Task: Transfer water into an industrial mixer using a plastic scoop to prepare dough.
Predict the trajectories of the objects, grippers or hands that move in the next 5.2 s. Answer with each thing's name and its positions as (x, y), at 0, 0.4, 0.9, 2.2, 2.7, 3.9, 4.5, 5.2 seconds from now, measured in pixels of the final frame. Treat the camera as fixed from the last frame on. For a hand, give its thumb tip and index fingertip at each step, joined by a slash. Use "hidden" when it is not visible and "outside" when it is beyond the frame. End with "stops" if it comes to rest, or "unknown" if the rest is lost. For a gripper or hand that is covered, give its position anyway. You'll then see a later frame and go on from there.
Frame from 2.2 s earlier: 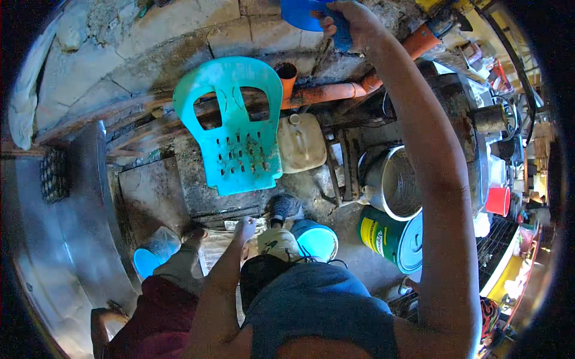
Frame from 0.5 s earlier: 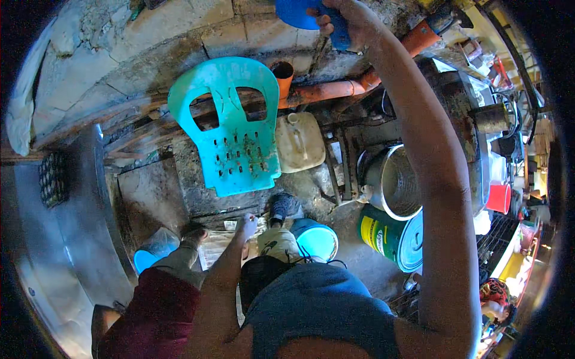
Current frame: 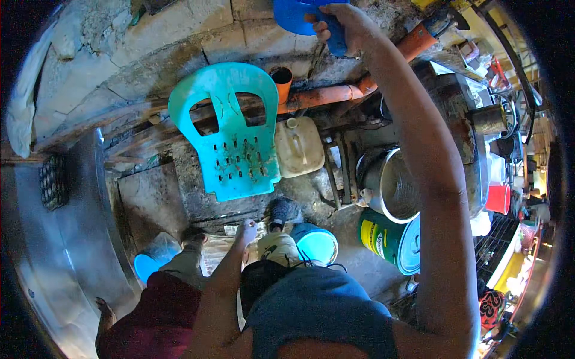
blue plastic water scoop: (305, 15) (312, 9) (307, 5) stops
left hand: (254, 224)/(253, 227) (255, 217)/(255, 218) (253, 202)/(253, 200) outside outside outside outside outside

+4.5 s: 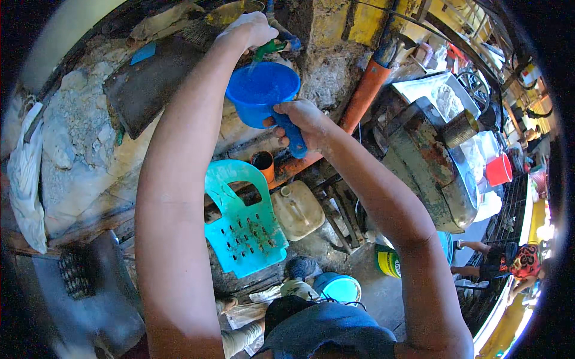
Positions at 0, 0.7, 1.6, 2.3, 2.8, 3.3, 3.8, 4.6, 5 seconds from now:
blue plastic water scoop: (265, 96) (265, 96) (265, 97) (269, 104) (335, 182) (420, 271) (465, 252) (478, 138) (494, 104)
left hand: (270, 35)/(258, 42) (265, 39)/(258, 38) (262, 33)/(273, 30) (224, 166)/(211, 138) (244, 224)/(234, 200) (454, 198)/(458, 188) (474, 191)/(470, 189) (472, 197)/(472, 199) (471, 197)/(471, 198)
right hand: (275, 107)/(269, 115) (277, 107)/(270, 113) (276, 107)/(272, 112) (286, 124)/(283, 128) (357, 212)/(352, 216) (427, 298)/(420, 302) (462, 278)/(456, 280) (477, 139)/(476, 140) (490, 123)/(490, 123)

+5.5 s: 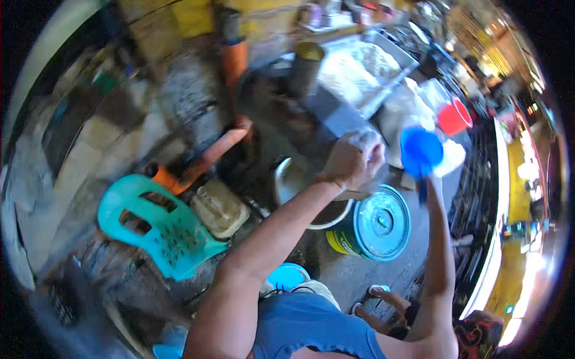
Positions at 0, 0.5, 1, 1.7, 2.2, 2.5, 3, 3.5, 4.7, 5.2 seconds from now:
blue plastic water scoop: (421, 153) (193, 204) (130, 112) (131, 112) (133, 109) (131, 108) (131, 109) (133, 108) hidden (133, 110)
left hand: (379, 152)/(376, 152) (117, 68)/(113, 58) (127, 56)/(124, 59) (77, 100)/(80, 92) (199, 272)/(200, 274) (202, 283)/(204, 286) (206, 274)/(208, 277) (212, 292)/(214, 294) (213, 290)/(214, 291) (214, 287)/(212, 293)
right hand: (431, 170)/(429, 176) (232, 224)/(230, 228) (139, 119)/(139, 123) (136, 120)/(136, 123) (133, 119)/(130, 125) (128, 114)/(127, 119) (126, 114)/(126, 118) (136, 115)/(135, 120) unknown

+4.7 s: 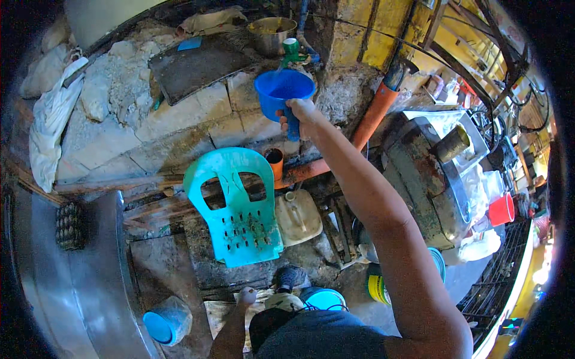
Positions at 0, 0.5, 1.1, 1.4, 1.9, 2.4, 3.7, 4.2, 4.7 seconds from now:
left hand: (255, 291)/(254, 292) (254, 289)/(249, 294) (253, 292)/(249, 296) (254, 292)/(249, 296) (253, 293)/(250, 297) (254, 292)/(251, 297) (257, 292)/(256, 296) (259, 289)/(257, 293) (257, 272)/(256, 274)

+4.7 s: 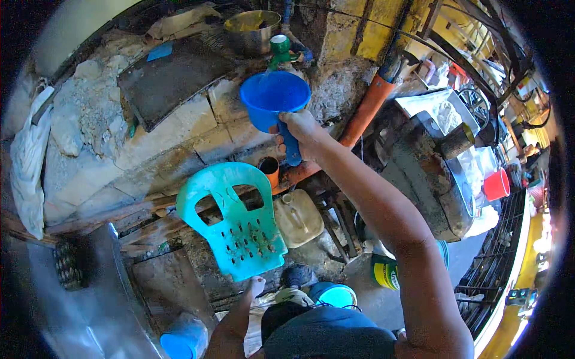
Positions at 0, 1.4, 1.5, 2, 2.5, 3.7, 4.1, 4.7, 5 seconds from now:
left hand: (265, 281)/(264, 284) (278, 42)/(274, 40) (277, 43)/(273, 40) (276, 43)/(272, 41) (277, 43)/(272, 43) (284, 43)/(269, 47) (289, 43)/(276, 40) (285, 44)/(284, 42) (287, 46)/(276, 41)

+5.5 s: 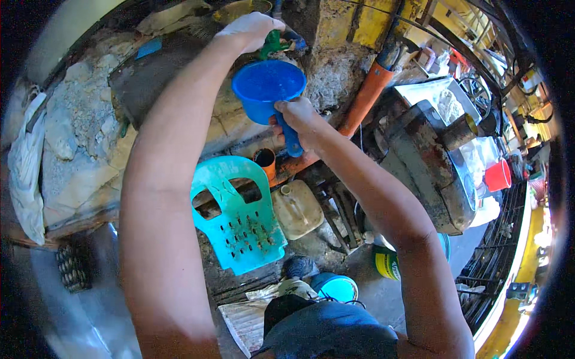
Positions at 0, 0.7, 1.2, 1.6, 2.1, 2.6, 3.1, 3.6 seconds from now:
blue plastic water scoop: (270, 92) (283, 107) (294, 148) (296, 149) (295, 144) (295, 142) (297, 137) (296, 137)
left hand: (265, 36)/(280, 27) (260, 255)/(258, 245) (270, 315)/(271, 310) (274, 324)/(273, 321) (273, 321)/(272, 318) stops
right hand: (277, 108)/(274, 108) (297, 125)/(296, 131) (309, 163)/(309, 168) (313, 162)/(313, 168) (311, 156)/(313, 163) (310, 152)/(312, 158) stops

